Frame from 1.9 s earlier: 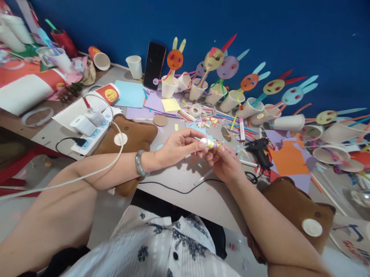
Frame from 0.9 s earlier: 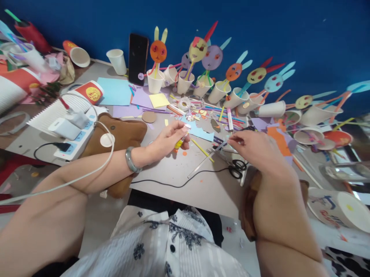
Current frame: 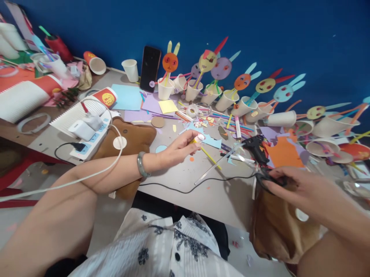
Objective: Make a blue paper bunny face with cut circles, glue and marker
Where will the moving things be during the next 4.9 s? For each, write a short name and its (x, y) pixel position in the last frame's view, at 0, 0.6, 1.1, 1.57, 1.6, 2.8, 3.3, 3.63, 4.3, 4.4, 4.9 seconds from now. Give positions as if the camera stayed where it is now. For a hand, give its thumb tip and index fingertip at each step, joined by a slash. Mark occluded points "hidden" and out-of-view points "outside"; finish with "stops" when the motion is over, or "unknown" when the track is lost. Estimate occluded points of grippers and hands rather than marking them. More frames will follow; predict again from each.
yellow glue stick: (197, 139) (194, 141) (192, 144) (192, 144) (192, 144) (196, 142) (196, 143) (195, 144) (193, 146) stops
black-handled scissors: (235, 169) (218, 148) (221, 148) (219, 151) (219, 151) (228, 148) (222, 150) (222, 151) (226, 151) (224, 151) (222, 152)
left hand: (206, 144)/(201, 141) (205, 144)/(205, 140) (204, 146)/(202, 143) (204, 146)/(204, 144) (204, 146)/(204, 144) (203, 143)/(203, 142) (203, 148)/(202, 140) (203, 148)/(201, 141) (205, 148)/(200, 142) (204, 148)/(201, 141) (203, 151)/(199, 143)

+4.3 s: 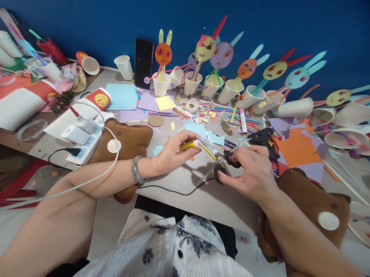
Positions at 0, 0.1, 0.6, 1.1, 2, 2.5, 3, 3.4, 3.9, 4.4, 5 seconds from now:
black-handled scissors: (219, 158) (217, 158) (215, 158) (218, 159) (215, 161) (216, 163) (226, 154) (217, 163) (217, 164) (218, 165) (219, 162)
right hand: (217, 165)/(233, 168) (216, 166)/(232, 168) (214, 167)/(231, 172) (217, 163)/(232, 170) (215, 170)/(232, 172) (214, 171)/(235, 176) (221, 165)/(239, 169) (215, 172)/(232, 171) (214, 173)/(234, 174) (215, 171)/(235, 176) (214, 171)/(233, 170)

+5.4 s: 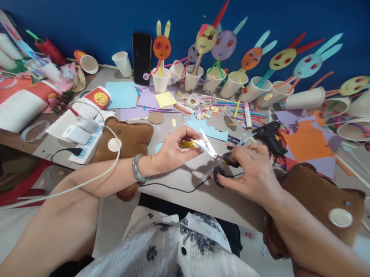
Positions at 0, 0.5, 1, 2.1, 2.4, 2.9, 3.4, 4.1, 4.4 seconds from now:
yellow glue stick: (190, 144) (191, 144) (192, 143) (193, 146) (193, 145) (197, 140) (195, 145) (196, 147) (196, 148)
black-handled scissors: (218, 158) (220, 160) (221, 158) (220, 164) (221, 162) (227, 155) (226, 159) (226, 160) (226, 163)
left hand: (206, 150)/(198, 139) (207, 150)/(198, 139) (206, 150)/(198, 139) (206, 153)/(198, 145) (207, 151)/(200, 144) (204, 147)/(206, 138) (207, 154)/(203, 144) (205, 155)/(205, 148) (206, 157)/(205, 150)
right hand: (216, 168)/(234, 167) (217, 165)/(236, 171) (216, 168)/(235, 167) (213, 173)/(236, 175) (217, 171)/(239, 174) (222, 164)/(241, 165) (225, 167)/(241, 165) (224, 168)/(242, 167) (225, 174)/(243, 171)

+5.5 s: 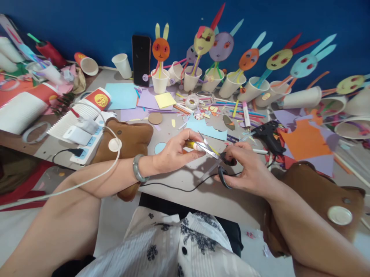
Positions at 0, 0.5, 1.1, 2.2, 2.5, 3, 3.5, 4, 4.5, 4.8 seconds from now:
yellow glue stick: (194, 145) (194, 147) (195, 146) (193, 142) (192, 142) (196, 158) (193, 155) (191, 148) (185, 132) (183, 132)
black-handled scissors: (220, 158) (221, 163) (223, 157) (220, 155) (223, 155) (218, 145) (217, 145) (222, 143) (225, 141) (226, 140)
left hand: (206, 153)/(200, 144) (206, 155)/(198, 146) (206, 154)/(200, 146) (202, 148)/(201, 144) (204, 146)/(198, 146) (192, 156)/(210, 140) (187, 154)/(201, 132) (191, 153)/(193, 126) (192, 132)/(195, 129) (190, 130)/(192, 129)
right hand: (214, 172)/(231, 165) (214, 174)/(234, 170) (221, 164)/(238, 166) (218, 161)/(236, 163) (222, 156)/(240, 164) (219, 154)/(233, 154) (217, 153)/(232, 154) (221, 148)/(234, 150) (226, 144)/(238, 148) (228, 142)/(236, 142)

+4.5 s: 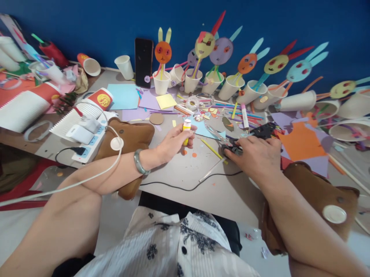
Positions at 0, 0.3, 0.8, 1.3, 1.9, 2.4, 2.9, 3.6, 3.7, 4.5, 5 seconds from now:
yellow glue stick: (186, 132) (184, 132) (192, 144) (197, 152) (188, 139) (187, 140) (201, 148) (222, 133) (221, 135) (206, 150) (203, 152)
left hand: (193, 132)/(195, 129) (191, 130)/(193, 130) (203, 140)/(206, 143) (210, 153)/(215, 153) (196, 134)/(200, 136) (190, 125)/(198, 139) (203, 141)/(199, 151) (198, 186)/(194, 188) (196, 182)/(195, 188) (189, 171)/(193, 167) (191, 170)/(192, 168)
right hand: (226, 145)/(237, 148) (228, 143)/(236, 143) (216, 150)/(221, 148) (214, 151)/(216, 154) unknown

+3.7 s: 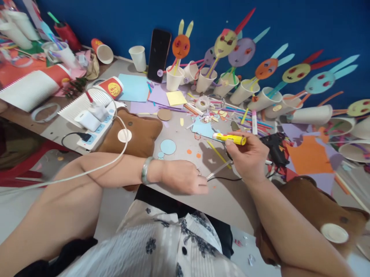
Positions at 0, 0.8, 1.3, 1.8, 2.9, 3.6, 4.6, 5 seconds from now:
yellow glue stick: (230, 138) (212, 151) (208, 153) (207, 151) (207, 155) (208, 154) (209, 153) (214, 145)
left hand: (197, 182)/(196, 188) (192, 170)/(196, 167) (194, 170)/(194, 168) (194, 171)/(195, 169) (192, 174)/(194, 171) (192, 174)/(193, 172) (193, 173)/(195, 171) (191, 170)/(193, 168)
right hand: (225, 138)/(226, 134) (207, 153)/(205, 151) (201, 154)/(200, 152) (202, 153)/(201, 152) (200, 156)/(201, 155) (202, 156)/(202, 154) (204, 155)/(205, 151) (209, 146)/(209, 143)

